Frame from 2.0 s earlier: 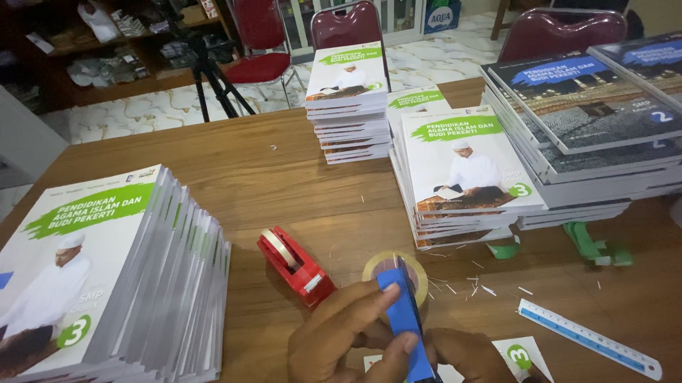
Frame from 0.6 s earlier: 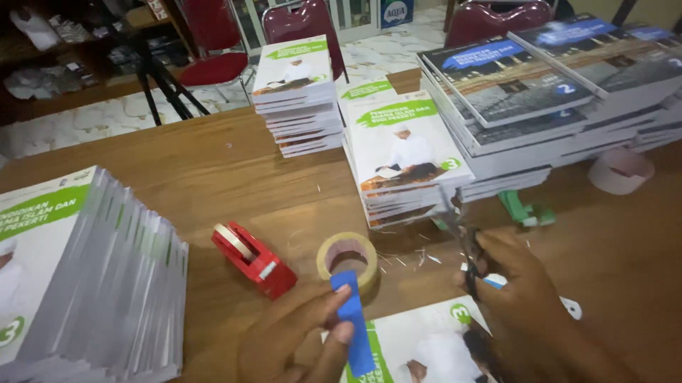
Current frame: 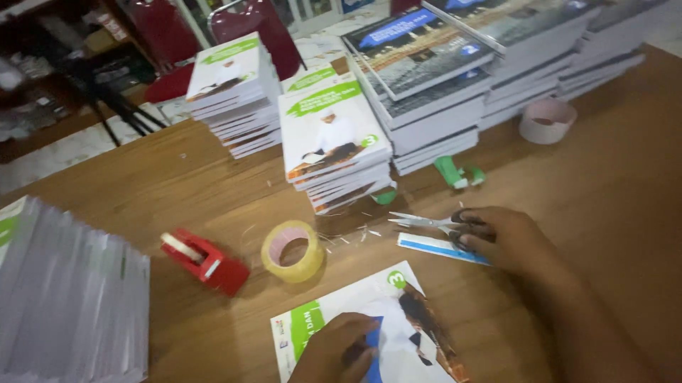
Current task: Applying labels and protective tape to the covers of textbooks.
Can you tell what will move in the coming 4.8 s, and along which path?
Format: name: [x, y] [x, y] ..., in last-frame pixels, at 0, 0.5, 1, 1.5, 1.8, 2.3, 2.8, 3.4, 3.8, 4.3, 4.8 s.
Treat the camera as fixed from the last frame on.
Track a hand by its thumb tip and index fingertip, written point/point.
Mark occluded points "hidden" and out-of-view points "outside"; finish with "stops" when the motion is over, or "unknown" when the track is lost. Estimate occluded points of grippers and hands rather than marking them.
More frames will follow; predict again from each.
blue label strip: [373, 349] [378, 345] [375, 342] [367, 353] [364, 356] [342, 355] [345, 350] stops
white and blue ruler: [448, 250] [448, 250] [448, 250] [448, 250] [448, 250] [448, 250] [448, 250] [458, 259] [449, 254] [512, 226] [474, 243]
green and white textbook: [368, 340] [368, 340] [368, 340] [367, 343] [360, 350] [336, 331] stops
left hand: [369, 358]/[378, 329] [390, 354]/[373, 335] [380, 348]/[372, 325] [371, 364]/[360, 328] [366, 371]/[354, 333] [346, 368]/[333, 330] [419, 289]/[410, 281] [418, 257]/[426, 237] [421, 252]/[417, 250] [438, 260]/[433, 243] [469, 245]/[453, 241]
right hand: [468, 244]/[462, 218] [468, 223]/[469, 212] [405, 305]/[397, 280] [384, 314]/[381, 285] [376, 315]/[376, 287] [353, 301]/[354, 269] [458, 269]/[453, 261] [466, 275]/[474, 266] [468, 266]/[463, 263] [496, 249]/[488, 253] [480, 278]/[459, 305]

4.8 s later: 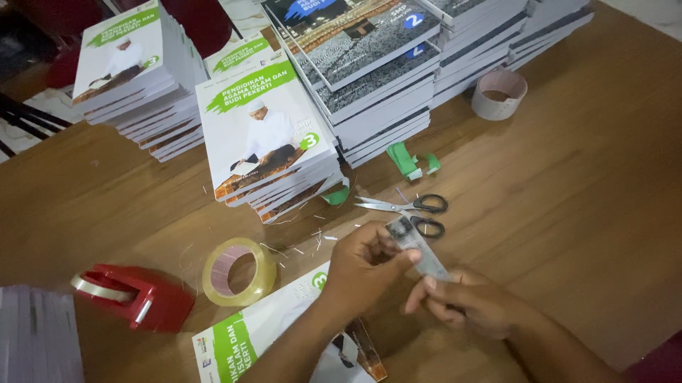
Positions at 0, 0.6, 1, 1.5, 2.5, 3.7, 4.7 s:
blue label strip: [297, 381] [297, 381] [297, 381] outside outside stops
white and blue ruler: [420, 251] [393, 262] [309, 209] [364, 311] [372, 380] stops
left hand: [414, 257]/[397, 254] [277, 320]/[276, 295] outside outside/[286, 363] outside outside outside
right hand: [431, 282]/[413, 312] [405, 281]/[393, 285] [319, 226]/[316, 231] [384, 329]/[380, 310] outside/[379, 361] outside/[379, 359] outside/[381, 362]

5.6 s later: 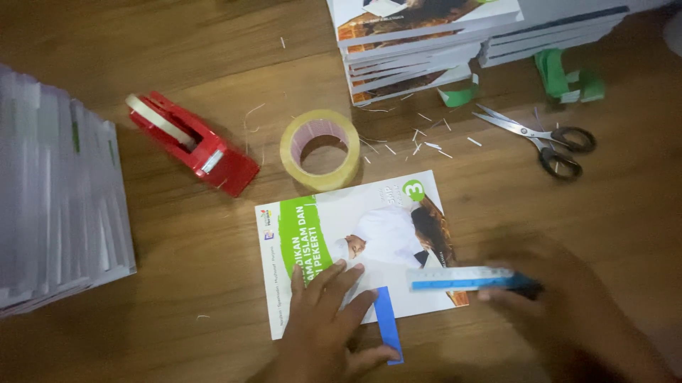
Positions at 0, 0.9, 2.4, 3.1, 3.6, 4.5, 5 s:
blue label strip: [388, 326] [388, 326] [385, 297] [384, 297] [382, 297] [382, 296] [386, 302]
white and blue ruler: [474, 280] [479, 237] hidden hidden [506, 279] stops
left hand: [399, 359]/[378, 295] [398, 359]/[377, 294] [371, 302]/[374, 291] [370, 302]/[369, 279] [370, 302]/[370, 293] [368, 302]/[368, 291] [367, 312]/[369, 285]
right hand: [488, 306]/[488, 264] [507, 250]/[517, 220] [202, 159]/[198, 163] [207, 169]/[209, 148] [222, 166]/[219, 146] [234, 173]/[226, 148] [250, 254]/[245, 238]

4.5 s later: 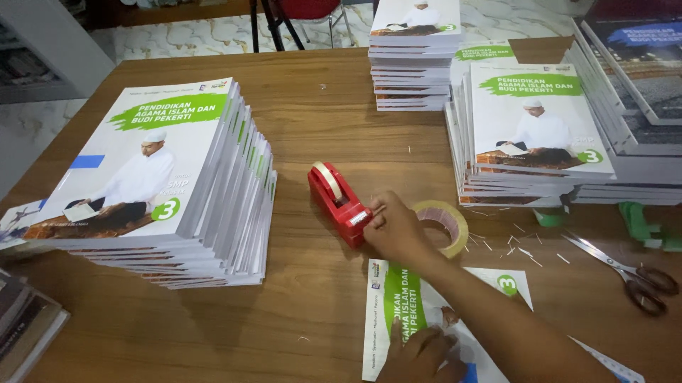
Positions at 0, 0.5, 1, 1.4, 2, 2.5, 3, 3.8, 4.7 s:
blue label strip: [470, 373] outside outside outside outside outside outside stops
yellowish packing tape roll: [438, 229] [438, 229] [438, 229] [438, 229] [438, 229] [438, 229] [437, 225] outside outside
left hand: [456, 376]/[457, 364] outside/[455, 362] outside/[477, 366] outside/[474, 366] outside/[477, 374] outside/[479, 367] outside/[452, 321] outside [325, 338]/[306, 286]
right hand: [373, 233]/[371, 214] [400, 291]/[395, 279] [505, 368]/[498, 363] outside outside/[480, 354] outside/[491, 354] [445, 255]/[430, 238] outside outside

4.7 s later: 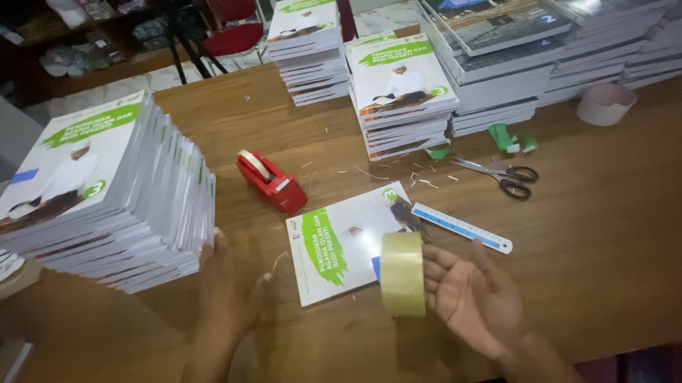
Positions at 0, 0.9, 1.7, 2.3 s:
yellowish packing tape roll: [403, 273] [376, 307] [397, 302] [399, 321]
left hand: [265, 281]/[238, 240] [404, 361]/[372, 323] [376, 322]/[374, 315] [376, 334]/[373, 326]
right hand: [476, 240]/[409, 242] [390, 338]/[379, 313] [398, 350]/[391, 323] [400, 377]/[394, 314]

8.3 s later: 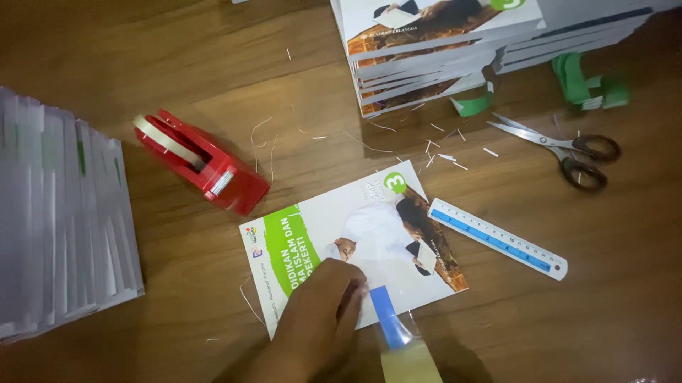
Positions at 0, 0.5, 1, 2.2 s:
blue label strip: [387, 317] [387, 317] [387, 317] [379, 252]
green and white textbook: [352, 255] [352, 255] [352, 255] [384, 302]
yellowish packing tape roll: hidden hidden outside [412, 331]
left hand: [359, 296]/[361, 285] outside/[398, 326] [364, 352]/[355, 302] [337, 270]/[328, 270]

